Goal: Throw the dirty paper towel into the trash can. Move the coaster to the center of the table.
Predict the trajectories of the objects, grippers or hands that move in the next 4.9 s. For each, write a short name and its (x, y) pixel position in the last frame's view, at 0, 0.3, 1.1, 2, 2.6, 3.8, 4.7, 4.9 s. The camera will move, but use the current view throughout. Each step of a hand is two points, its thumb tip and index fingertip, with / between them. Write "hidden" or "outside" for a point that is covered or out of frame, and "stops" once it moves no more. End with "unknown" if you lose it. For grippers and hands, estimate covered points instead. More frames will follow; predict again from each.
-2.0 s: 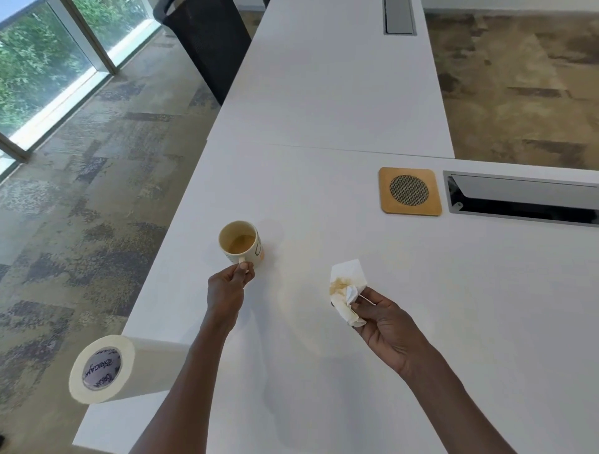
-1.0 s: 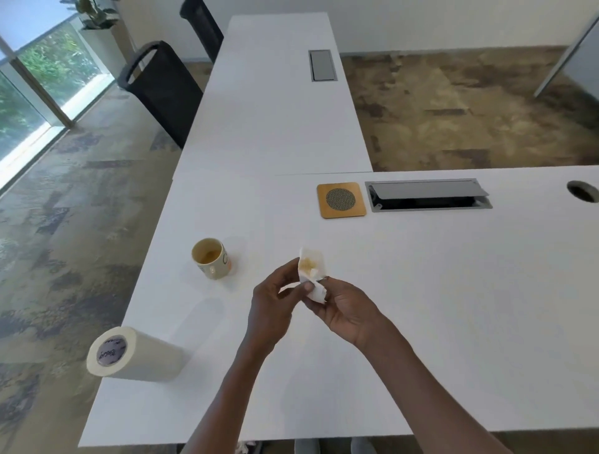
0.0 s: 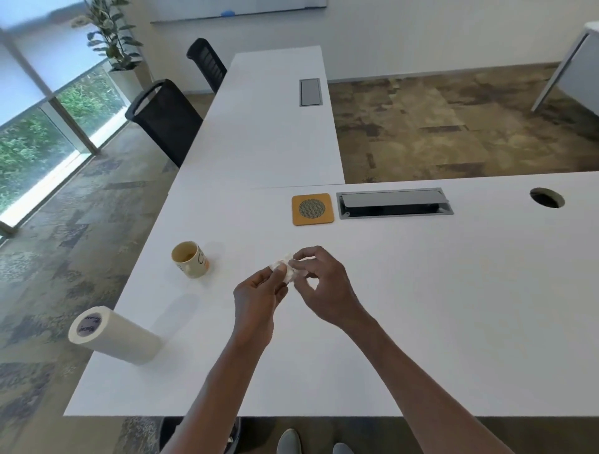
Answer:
stained white paper towel: (288, 270) (296, 269) (252, 306) outside hidden hidden hidden hidden
left hand: (281, 268)/(288, 267) (296, 269)/(305, 269) (259, 300)/(269, 302) outside outside (70, 418)/(74, 396) (250, 259)/(234, 245) (260, 244)/(246, 235)
right hand: (294, 274)/(289, 264) (302, 269)/(297, 263) (257, 308)/(258, 296) outside (117, 442)/(108, 422) (213, 366)/(218, 337) (338, 258)/(340, 238) (336, 243)/(339, 228)

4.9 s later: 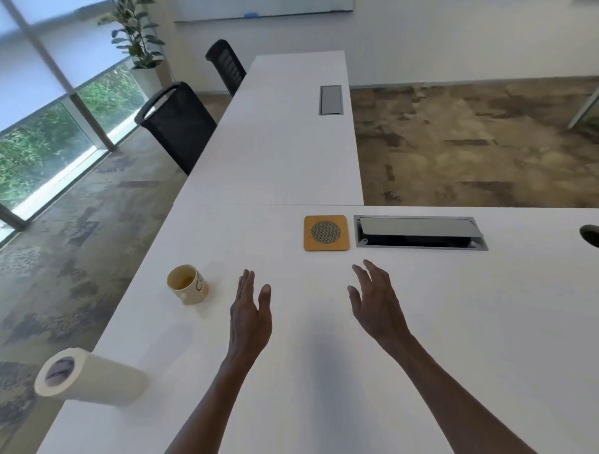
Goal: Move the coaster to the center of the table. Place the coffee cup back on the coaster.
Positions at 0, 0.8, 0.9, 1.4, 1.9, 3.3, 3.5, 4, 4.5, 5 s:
square wooden coaster with mesh center: (326, 232) (326, 232) (326, 232) (326, 233) (320, 240) (318, 318) stops
left hand: (265, 286)/(249, 271) (294, 245)/(286, 238) (299, 245)/(291, 236) (299, 247)/(307, 240) (293, 260)/(307, 241) (284, 342)/(288, 322) (284, 342)/(288, 323) (285, 343)/(290, 322) (248, 321)/(243, 319) (188, 296)/(181, 303)
right hand: (354, 289)/(359, 270) (341, 245)/(350, 235) (340, 244)/(348, 238) (340, 246)/(348, 233) (340, 258)/(346, 241) (339, 348)/(345, 324) (340, 347)/(345, 323) (340, 347)/(345, 323) (337, 324)/(340, 308) (275, 299)/(273, 286)

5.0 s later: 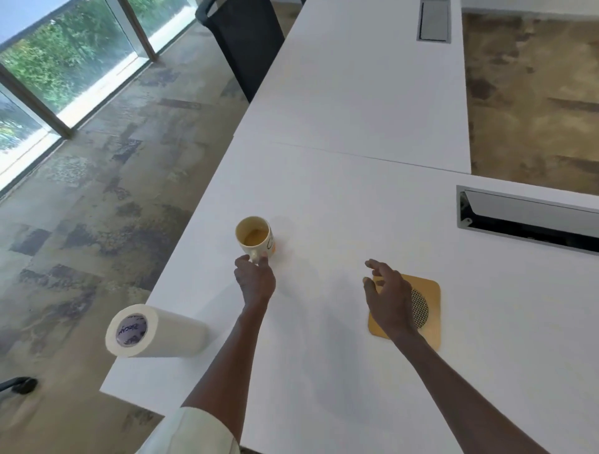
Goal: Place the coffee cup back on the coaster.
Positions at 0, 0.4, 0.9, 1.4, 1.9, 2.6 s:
cream coffee mug: (256, 238) (255, 237) (262, 238) (336, 253) (407, 283) (412, 297)
left hand: (260, 255)/(248, 260) (252, 253)/(265, 256) (261, 256)/(271, 260) (331, 275)/(343, 285) (401, 304)/(401, 323) (410, 317)/(408, 338)
right hand: (368, 281)/(366, 264) (344, 272)/(340, 257) (342, 270)/(333, 256) (391, 278)/(376, 251) (449, 312)/(423, 280) (456, 327)/(429, 291)

